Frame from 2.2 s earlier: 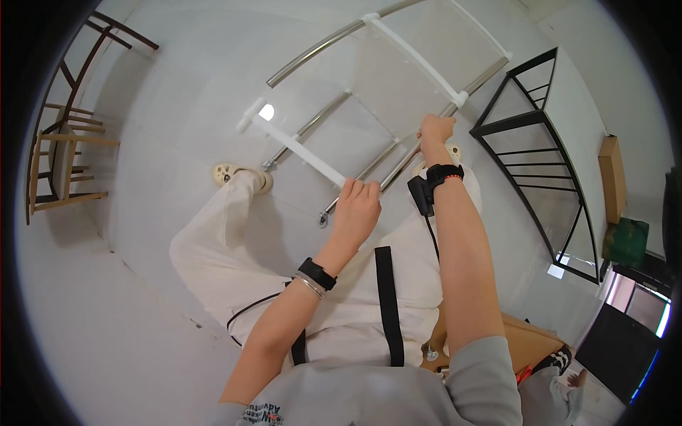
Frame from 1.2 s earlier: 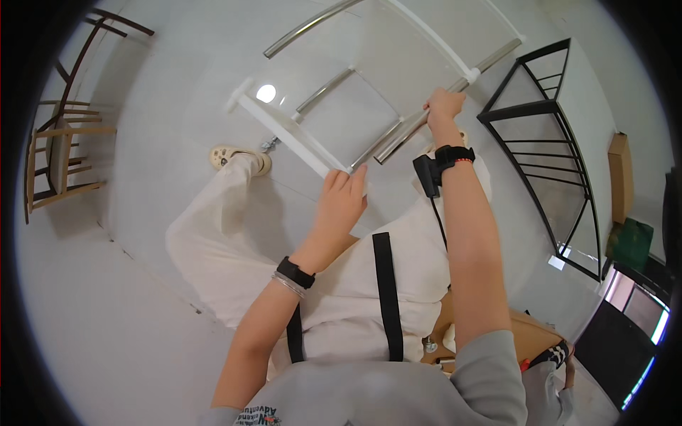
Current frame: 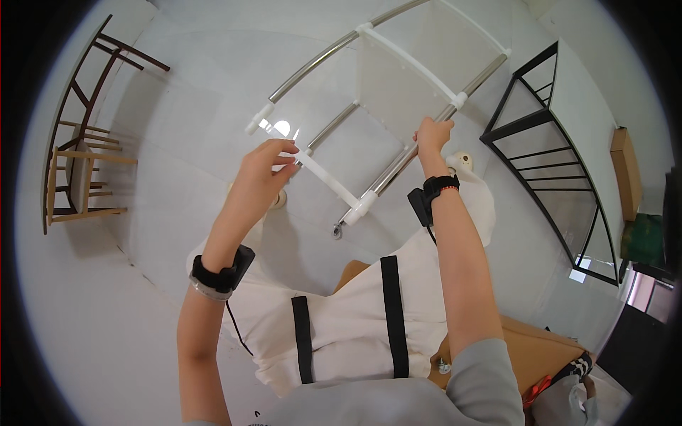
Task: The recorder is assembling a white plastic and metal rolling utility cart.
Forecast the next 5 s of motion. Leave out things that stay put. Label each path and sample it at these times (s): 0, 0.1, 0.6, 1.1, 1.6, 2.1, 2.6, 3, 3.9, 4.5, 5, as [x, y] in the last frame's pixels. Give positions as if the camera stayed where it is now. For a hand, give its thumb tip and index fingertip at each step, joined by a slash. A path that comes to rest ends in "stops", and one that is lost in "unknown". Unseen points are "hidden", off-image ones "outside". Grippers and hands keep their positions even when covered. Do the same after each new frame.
white plastic and metal utility cart: [384, 106] [383, 105] [386, 104] [390, 106] [370, 107] [362, 111] [352, 113] [357, 102] [363, 117] [372, 105] [365, 101]
white caster wheel: [338, 232] [336, 232] [338, 229] [340, 234] [327, 242] [315, 249] [312, 225] [304, 217] [281, 246] [281, 253] [276, 252]
short metal tube: [345, 217] [343, 217] [344, 215] [349, 220] [329, 225] [325, 232] [312, 221] [307, 211] [306, 225] stops
left hand: [293, 168]/[298, 148] [304, 172]/[305, 153] [340, 191]/[336, 176] [342, 198]/[337, 181] [306, 220]/[294, 194] [283, 245]/[271, 230] [319, 247]/[310, 232] [307, 235]/[295, 219] [313, 239]/[307, 225] [307, 239]/[306, 233] [304, 235]/[303, 231]
right hand: [429, 120]/[439, 120] [429, 120]/[439, 120] [430, 119]/[440, 118] [436, 123]/[456, 120] [323, 179]/[331, 155] [343, 162]/[353, 152] [377, 128]/[385, 123] [385, 124]/[392, 119] [337, 183]/[353, 172] [452, 113]/[438, 118] [458, 113]/[460, 92]

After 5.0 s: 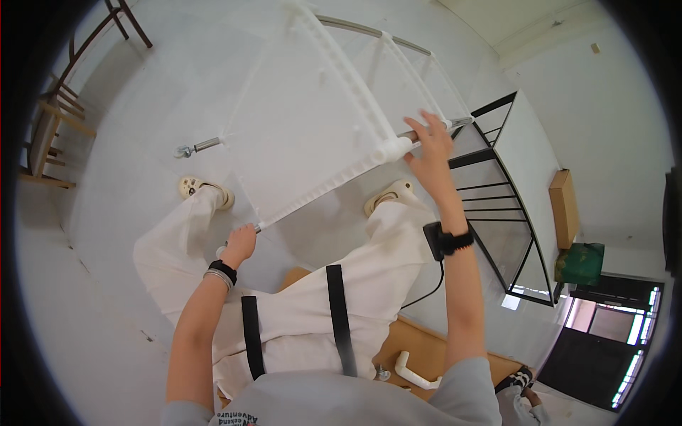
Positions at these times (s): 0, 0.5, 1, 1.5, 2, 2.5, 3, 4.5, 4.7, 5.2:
white plastic and metal utility cart: [336, 117] [322, 93] [292, 80] [314, 84] [319, 88] [319, 111] [316, 120] [291, 123] [306, 116] [346, 114]
white caster wheel: [222, 250] [170, 241] [89, 220] [123, 166] [116, 162] [130, 116] [113, 111] [272, 168] [264, 171] [248, 174]
short metal tube: [254, 230] [208, 206] [145, 200] [172, 168] [165, 166] [180, 155] [165, 151] [251, 214] hidden hidden
left hand: [251, 237]/[250, 233] [204, 214]/[198, 209] [141, 204]/[134, 197] [141, 223]/[105, 213] [220, 178]/[214, 169] [207, 184]/[197, 169] [205, 183]/[195, 166] [264, 225]/[225, 188] [262, 221]/[220, 175] [246, 151]/[233, 122]
right hand: [416, 139]/[422, 121] [392, 116]/[403, 114] [424, 112]/[438, 131] [456, 113]/[458, 127] [460, 123]/[462, 136] [409, 179]/[417, 175] [447, 194]/[444, 201] [244, 236]/[243, 191] [217, 207]/[222, 184] [225, 196]/[224, 169]

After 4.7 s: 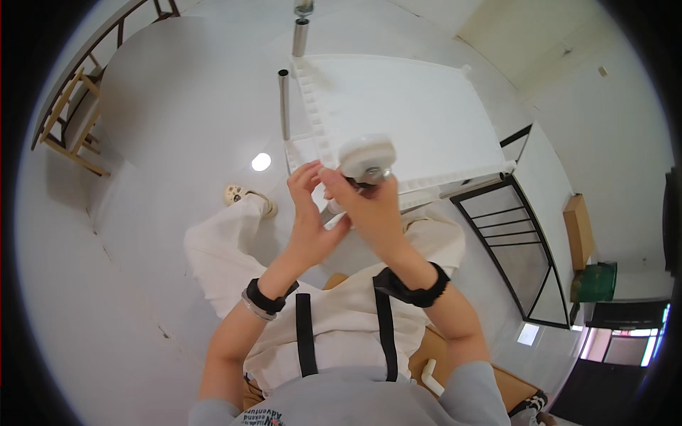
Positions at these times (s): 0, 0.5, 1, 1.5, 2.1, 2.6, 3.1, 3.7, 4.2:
white plastic and metal utility cart: [394, 128] [411, 133] [413, 128] [402, 125] [399, 130] [405, 126] [409, 122] [398, 120] [402, 118]
white caster wheel: [367, 160] [349, 163] [361, 145] [378, 139] [377, 146] [367, 144] [364, 135] [330, 106] [340, 109]
left hand: [345, 206]/[315, 165] [328, 153]/[313, 130] [335, 152]/[321, 129] [342, 157]/[351, 158] [338, 155]/[346, 162] [337, 152]/[346, 155] [340, 144]/[350, 142] [313, 125]/[322, 128] [304, 125]/[311, 127]
right hand: [326, 181]/[328, 166] [330, 175]/[330, 156] [333, 161]/[338, 151] [339, 134]/[349, 164] [332, 149]/[351, 169] [331, 149]/[339, 150] [316, 140]/[335, 154] [308, 112]/[319, 122] [300, 104]/[315, 128]

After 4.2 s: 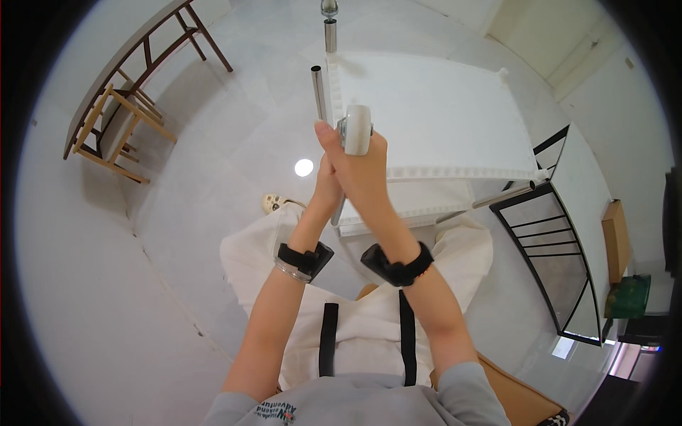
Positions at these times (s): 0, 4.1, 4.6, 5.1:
white plastic and metal utility cart: [424, 133] [439, 136] stops
white caster wheel: [356, 130] [335, 121] [332, 127] [348, 100]
right hand: [314, 129]/[333, 150] [313, 138]/[323, 149] [311, 133]/[320, 143] [308, 140]/[331, 160]

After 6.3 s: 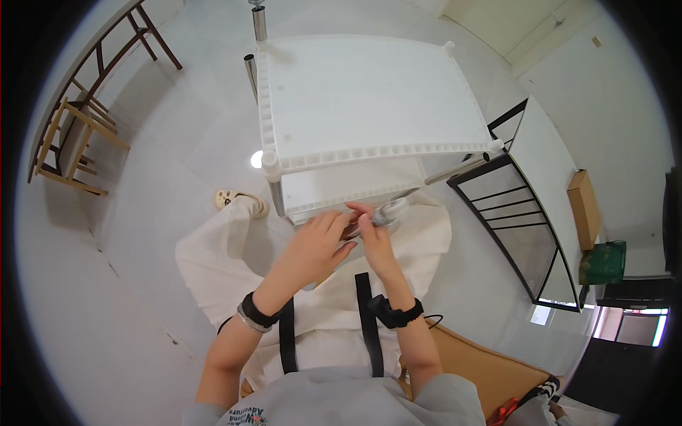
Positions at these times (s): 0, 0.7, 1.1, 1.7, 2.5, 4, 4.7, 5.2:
white caster wheel: [391, 212] [357, 230] [353, 245] [352, 248] [356, 253] [361, 262] [353, 263] [356, 266]
short metal tube: [354, 228] [322, 229] [329, 242] [332, 248] [335, 251] [335, 262] [323, 262] [328, 268]
left hand: [346, 241]/[348, 221] [322, 234]/[325, 224] [322, 244]/[328, 234] [326, 250]/[329, 238] [332, 262]/[337, 244] [328, 272]/[330, 255] [317, 273]/[316, 255] [322, 277]/[324, 258]
right hand: [367, 213]/[351, 209] [356, 253]/[354, 233] [342, 254]/[348, 238] [348, 244]/[355, 249] [350, 253]/[358, 253] [354, 262]/[362, 260] [348, 264]/[353, 260] [348, 266]/[358, 262]

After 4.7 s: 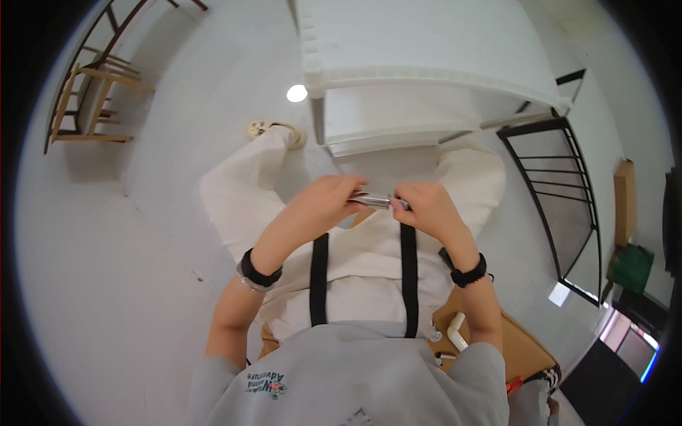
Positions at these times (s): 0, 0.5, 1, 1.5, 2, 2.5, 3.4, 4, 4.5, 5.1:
white caster wheel: [403, 203] [406, 207] [414, 209] [410, 206] [410, 207] [410, 207] [410, 207] [408, 211] [422, 196] [398, 218]
short metal tube: [370, 199] [375, 206] [378, 204] [375, 203] [373, 206] [378, 205] [376, 205] [375, 208] [365, 190] [372, 214]
left hand: [362, 211]/[362, 190] [368, 216]/[372, 195] [372, 216]/[373, 196] [370, 213]/[364, 196] [369, 215]/[365, 194] [370, 214]/[363, 196] [373, 216]/[363, 200] [368, 220]/[370, 199] [365, 206]/[365, 178] [374, 226]/[378, 201]

